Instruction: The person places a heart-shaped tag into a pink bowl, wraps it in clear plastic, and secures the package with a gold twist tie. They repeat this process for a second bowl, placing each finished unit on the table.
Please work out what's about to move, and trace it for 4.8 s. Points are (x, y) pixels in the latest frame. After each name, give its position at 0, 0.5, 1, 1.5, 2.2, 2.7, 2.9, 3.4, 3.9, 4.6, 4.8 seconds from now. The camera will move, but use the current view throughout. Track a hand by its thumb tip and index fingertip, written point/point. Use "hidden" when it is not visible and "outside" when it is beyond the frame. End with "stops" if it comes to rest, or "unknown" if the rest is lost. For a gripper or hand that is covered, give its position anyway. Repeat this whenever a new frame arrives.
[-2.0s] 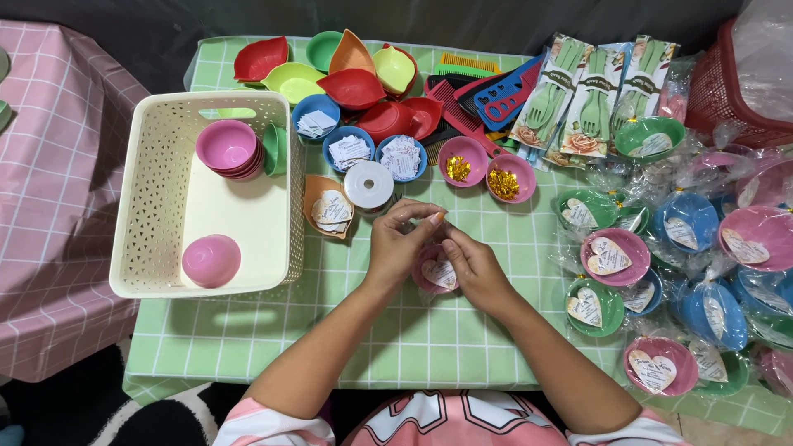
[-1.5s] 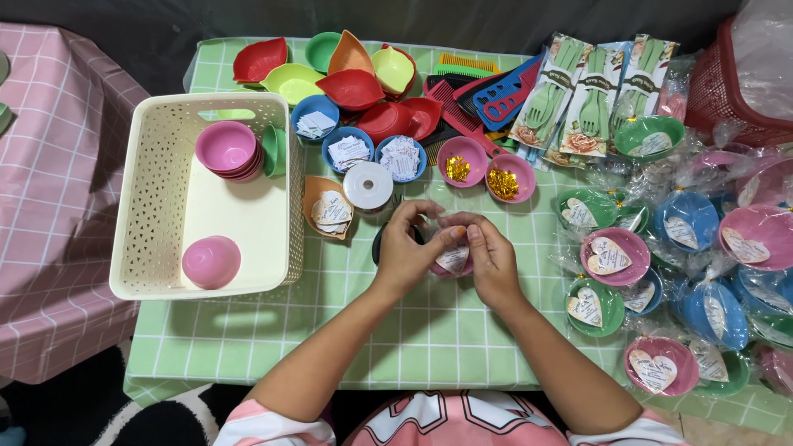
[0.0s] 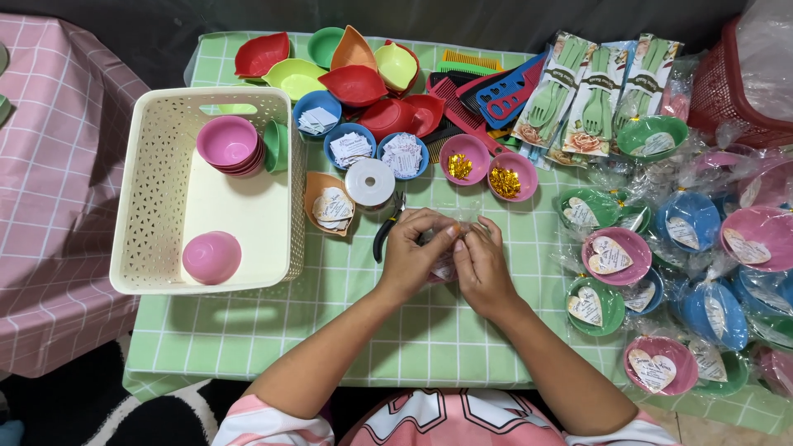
pink bowl with heart tag in clear wrap: (442, 265) (437, 271) (453, 260) (453, 257) (448, 254) (454, 254) stops
left hand: (458, 227)/(458, 224) (447, 213)/(447, 203) (455, 233)/(454, 219) (459, 231)/(456, 226) (458, 229)/(458, 216) (458, 235)/(447, 216) (457, 231)/(453, 225) (461, 231)/(464, 228) (462, 231)/(468, 222) (454, 233)/(471, 227) (475, 245)/(472, 230)
right hand: (460, 242)/(451, 245) (450, 238)/(447, 255) (473, 232)/(456, 227) (470, 230)/(457, 244) (462, 238)/(451, 234) (476, 227)/(453, 222) (470, 229)/(449, 223) (474, 233)/(445, 226) (472, 232)/(455, 226) (460, 243)/(444, 229) (458, 241)/(439, 235)

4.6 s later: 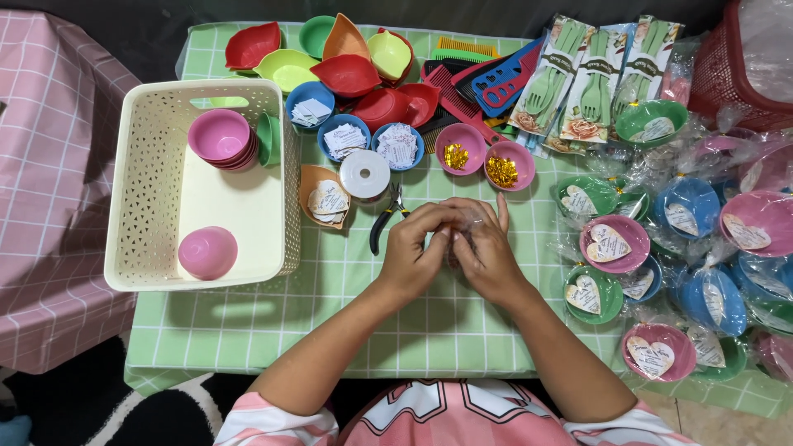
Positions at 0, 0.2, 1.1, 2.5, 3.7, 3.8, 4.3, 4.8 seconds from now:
pink bowl with heart tag in clear wrap: (454, 248) (453, 248) (458, 239) (463, 249) (452, 245) (452, 249) (451, 255) (425, 231)
left hand: (449, 223)/(465, 218) (470, 236)/(467, 220) (442, 206)/(440, 183) (463, 224)/(470, 215) (454, 219)/(461, 216) (452, 220)/(461, 217) (461, 236)/(464, 222) (429, 197)/(428, 192)
right hand: (455, 234)/(440, 220) (454, 232)/(435, 226) (464, 219)/(452, 223) (476, 210)/(457, 182) (458, 222)/(464, 211) (456, 225)/(462, 213) (454, 229)/(459, 226) (498, 203)/(497, 194)

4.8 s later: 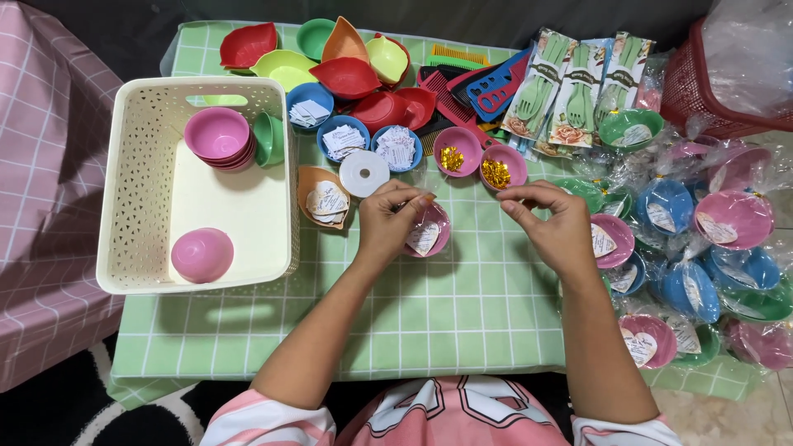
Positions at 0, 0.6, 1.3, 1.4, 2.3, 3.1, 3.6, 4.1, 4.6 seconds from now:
gold twist tie: hidden hidden hidden hidden (454, 174) (433, 199) (435, 201) (433, 197) (423, 200)
left hand: (430, 198)/(430, 193) (429, 197)/(430, 193) (426, 195)/(428, 190) (426, 194)/(428, 190) (423, 191)/(422, 181) (426, 197)/(428, 189) (429, 200)/(436, 195) (422, 199)/(424, 192) (412, 195)/(416, 199)
right hand: (499, 204)/(498, 195) (454, 158)/(454, 154) (472, 156)/(462, 148) (471, 160)/(461, 152) (457, 190)/(452, 165) (440, 202)/(440, 175) (442, 204)/(445, 178) (439, 198)/(445, 179) (434, 203)/(439, 180)

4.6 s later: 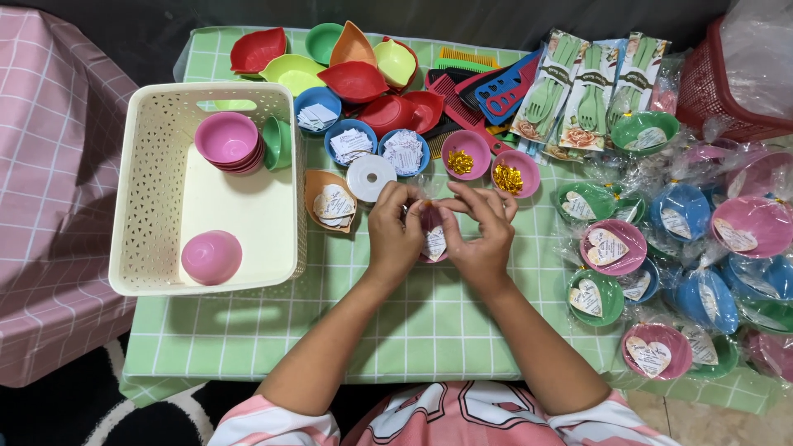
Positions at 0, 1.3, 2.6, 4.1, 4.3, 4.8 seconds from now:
pink bowl with heart tag in clear wrap: (432, 237) (434, 242) (442, 237) (442, 263) (442, 251) (447, 242)
gold twist tie: (430, 203) (443, 208) (450, 206) (444, 226) (450, 215) (457, 210)
left hand: (419, 198)/(423, 203) (435, 208)/(432, 192) (439, 208)/(445, 202) (440, 224)/(441, 223) (449, 225)/(447, 213) (448, 212)/(451, 209)
right hand: (441, 207)/(447, 184) (439, 210)/(444, 198) (445, 199)/(447, 191) (443, 227)/(446, 228) (450, 213)/(453, 211) (455, 206)/(457, 205)

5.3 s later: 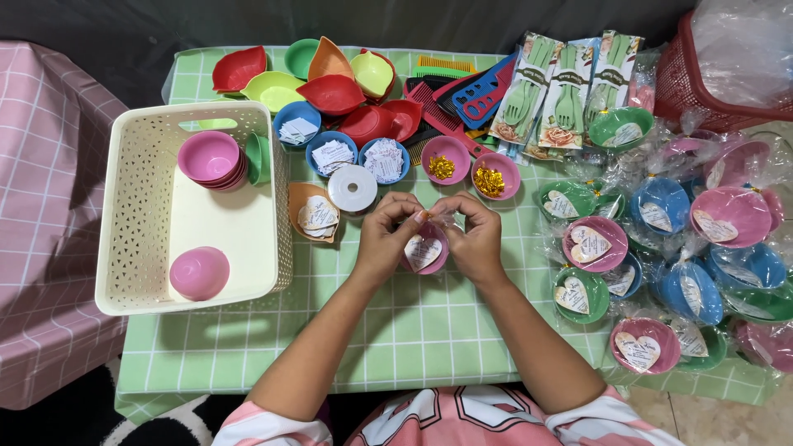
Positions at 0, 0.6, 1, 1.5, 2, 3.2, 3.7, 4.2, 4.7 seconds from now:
pink bowl with heart tag in clear wrap: (425, 249) (425, 245) (427, 243) (419, 243) (410, 241) outside outside (763, 149) (769, 163)
gold twist tie: (428, 214) (428, 212) (431, 212) (429, 217) (413, 208) outside hidden hidden hidden
left hand: (424, 212)/(426, 214) (423, 210)/(428, 210) (426, 213)/(432, 209) (426, 216)/(423, 213) (409, 206)/(408, 205) (472, 262)/(470, 234) (462, 255)/(463, 232) stops
right hand: (428, 213)/(431, 214) (432, 206)/(429, 211) (431, 205)/(431, 205) (428, 204)/(425, 200) (430, 206)/(425, 185) outside outside (766, 150)/(777, 139) outside/(775, 135)

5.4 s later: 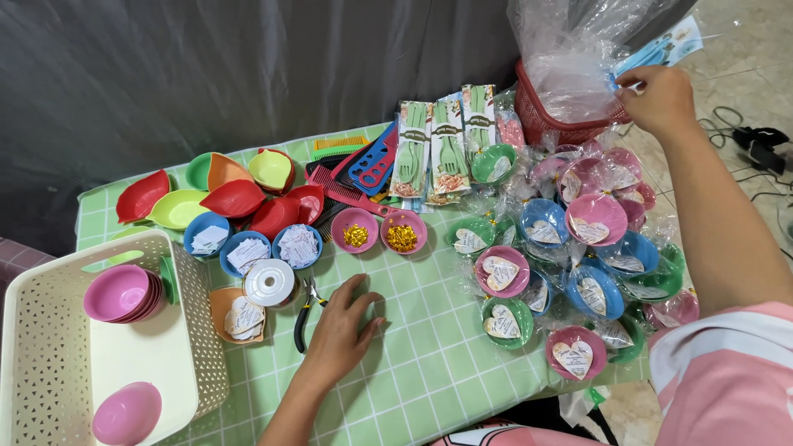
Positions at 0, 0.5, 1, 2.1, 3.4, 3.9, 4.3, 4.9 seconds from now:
clear plastic bag: hidden (588, 61) (623, 29) (376, 328) (392, 358) (380, 340) (380, 340) (378, 347)
empty pink bowl: (126, 414) (126, 414) (126, 414) (126, 414) (126, 414) (126, 414) (145, 398) (123, 335)
left hand: (380, 320)/(377, 299) (379, 318)/(375, 296) (379, 316)/(376, 295) (357, 297)/(348, 275) (362, 315)/(358, 308) (192, 356)/(187, 343) (160, 427)/(131, 401) (184, 354)/(109, 291)
right hand: (621, 90)/(618, 84) (632, 90)/(607, 68) (682, 16)/(653, 7) (372, 283)/(363, 264) (389, 281)/(394, 300) (400, 272)/(399, 288) (401, 270)/(398, 284) (393, 279)/(393, 294)

